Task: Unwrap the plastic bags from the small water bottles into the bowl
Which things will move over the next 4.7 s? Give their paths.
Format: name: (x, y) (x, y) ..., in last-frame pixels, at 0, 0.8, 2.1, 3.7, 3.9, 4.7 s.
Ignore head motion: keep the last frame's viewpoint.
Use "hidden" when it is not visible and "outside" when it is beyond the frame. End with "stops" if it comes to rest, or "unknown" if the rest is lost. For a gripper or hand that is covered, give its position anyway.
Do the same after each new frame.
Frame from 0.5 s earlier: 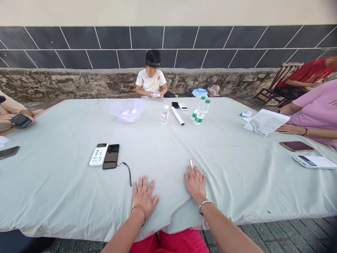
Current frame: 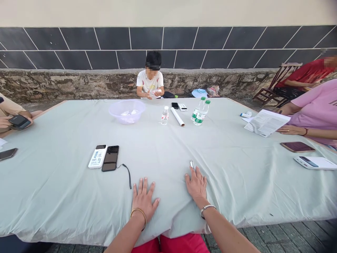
small plastic-wrapped water bottle with red label: (154, 94) (154, 94) (152, 113) hidden (167, 154) (159, 171)

